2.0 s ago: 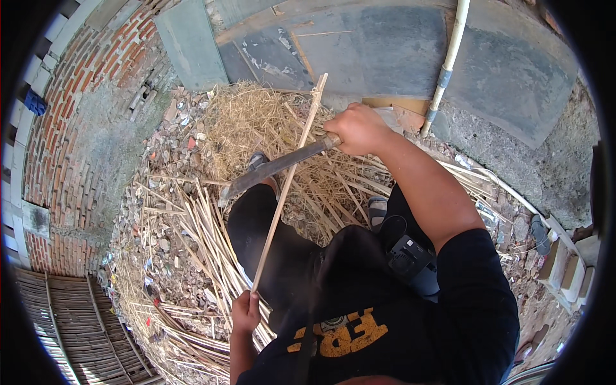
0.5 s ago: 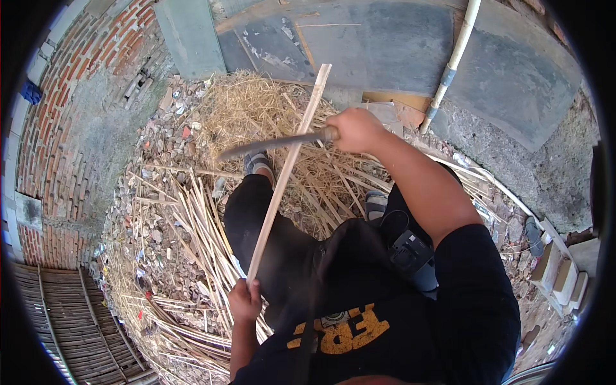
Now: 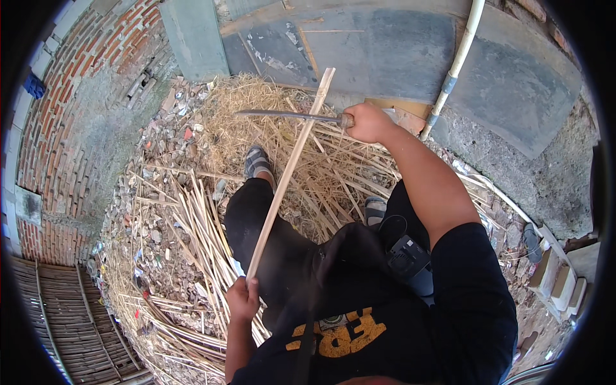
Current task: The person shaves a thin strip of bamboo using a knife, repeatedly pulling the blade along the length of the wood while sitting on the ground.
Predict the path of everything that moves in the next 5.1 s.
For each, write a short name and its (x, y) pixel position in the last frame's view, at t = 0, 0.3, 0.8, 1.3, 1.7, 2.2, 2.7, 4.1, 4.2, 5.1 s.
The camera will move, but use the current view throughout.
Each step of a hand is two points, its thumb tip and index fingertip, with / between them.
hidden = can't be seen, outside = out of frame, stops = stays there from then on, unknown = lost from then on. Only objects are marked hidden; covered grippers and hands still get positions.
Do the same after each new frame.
large knife with wooden handle: (300, 116) (282, 154) (285, 146) (288, 149) (301, 103) (311, 100) (313, 97) (291, 147) (294, 146) (304, 125)
right hand: (352, 131)/(346, 124) (338, 146)/(333, 141) (341, 140)/(337, 137) (346, 137)/(340, 133) (357, 119)/(351, 112) (362, 115)/(360, 108) (359, 121)/(355, 118) (351, 139)/(346, 133) (351, 137)/(346, 131) (358, 128)/(355, 125)

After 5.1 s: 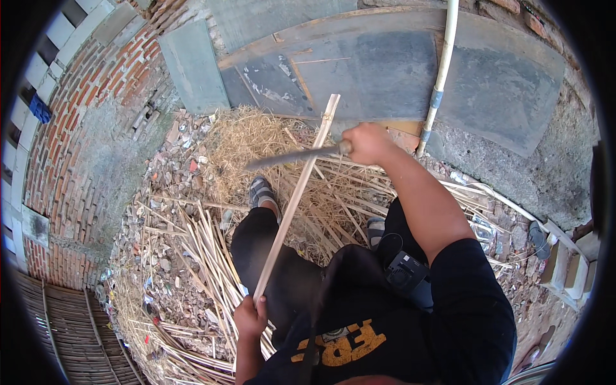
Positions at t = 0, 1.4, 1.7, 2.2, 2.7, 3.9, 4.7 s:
large knife with wooden handle: (303, 154) (320, 118) (307, 137) (321, 114) (313, 116) (294, 178) (311, 122)
right hand: (354, 152)/(352, 150) (359, 141)/(357, 130) (357, 148)/(351, 137) (364, 134)/(362, 128) (358, 139)/(357, 131) (346, 169)/(341, 160) (355, 144)/(354, 133)

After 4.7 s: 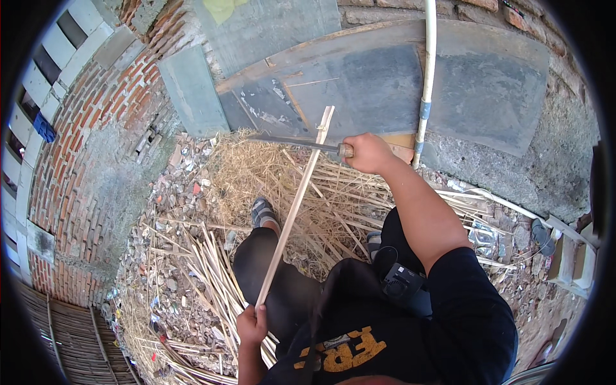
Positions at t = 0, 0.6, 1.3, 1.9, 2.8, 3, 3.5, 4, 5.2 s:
large knife with wooden handle: (304, 143) (317, 132) (290, 188) (313, 132) (316, 134) (320, 126) (309, 106) (328, 98) (296, 114)
left hand: (262, 305)/(258, 318) (265, 302)/(258, 315) (263, 304)/(257, 316) (264, 303)/(257, 316) (264, 303)/(257, 316) (263, 302)/(257, 315) (262, 315)/(257, 326) (269, 321)/(261, 330) (271, 313)/(260, 313)
right hand: (347, 162)/(346, 151) (358, 149)/(358, 143) (340, 187)/(333, 179) (360, 151)/(357, 143) (357, 156)/(359, 146) (349, 160)/(356, 146) (321, 159)/(329, 159) (322, 152)/(327, 145) (313, 172)/(311, 165)

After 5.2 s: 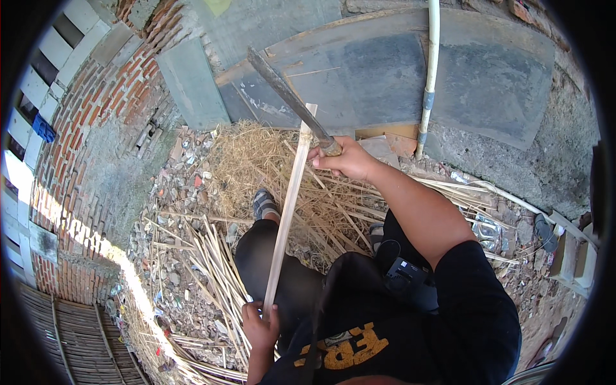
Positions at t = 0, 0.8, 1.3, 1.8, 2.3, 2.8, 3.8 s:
long bamboo strip: (286, 218) (270, 225) (273, 229) (272, 234) (280, 231) (281, 237) (282, 253)
large knife with wooden handle: (295, 104) (302, 103) (284, 147) (284, 177) (290, 167) (305, 157) (319, 180)
left hand: (273, 307)/(261, 307) (262, 302)/(256, 304) (266, 298)/(258, 310) (266, 291)/(259, 303) (268, 286)/(262, 299) (265, 288)/(259, 301) (257, 299)/(252, 314)
right hand: (313, 163)/(311, 157) (326, 149)/(329, 137) (324, 167)/(324, 151) (330, 178)/(329, 163) (334, 177)/(334, 164) (350, 163)/(347, 152) (365, 171)/(358, 166)

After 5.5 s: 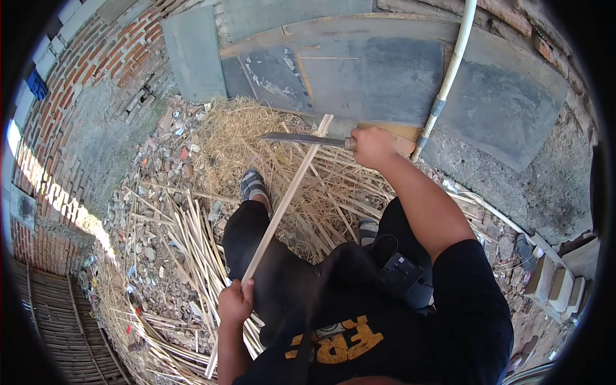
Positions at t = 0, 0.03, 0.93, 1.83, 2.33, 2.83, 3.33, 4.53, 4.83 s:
long bamboo strip: (270, 229) (271, 226) (269, 219) stops
large knife with wooden handle: (312, 140) (310, 133) (303, 128) (303, 129) (284, 182) (304, 127) (303, 128) (288, 147) (297, 130)
right hand: (359, 151)/(356, 145) (359, 150)/(357, 142) (351, 148)/(349, 139) (348, 148)/(349, 139) (335, 177)/(331, 167) (352, 147)/(351, 138) (348, 148)/(356, 139) (342, 158)/(338, 148) (348, 148)/(342, 142)

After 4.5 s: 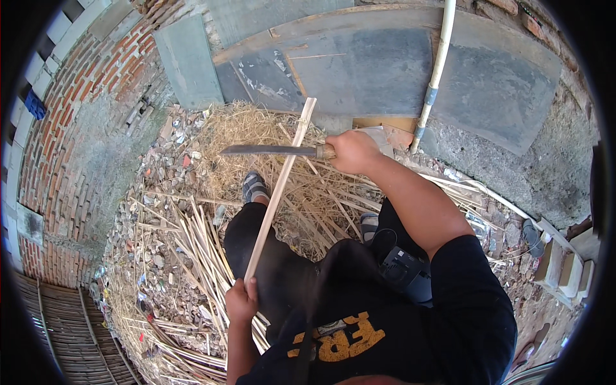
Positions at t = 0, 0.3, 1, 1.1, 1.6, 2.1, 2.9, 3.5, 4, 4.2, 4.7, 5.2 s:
large knife with wooden handle: (284, 150) (292, 133) (282, 178) (279, 195) (298, 126) (283, 189) (289, 133) (299, 126) (281, 144) (277, 195) (294, 126) (285, 132)
right hand: (337, 158)/(333, 148) (343, 147)/(338, 142) (335, 173)/(328, 166) (332, 178)/(325, 173) (343, 144)/(345, 134) (332, 169)/(325, 162) (340, 148)/(337, 139) (350, 141)/(349, 134) (332, 157)/(333, 146) (328, 176)/(320, 169) (330, 147)/(340, 133) (319, 154)/(334, 143)

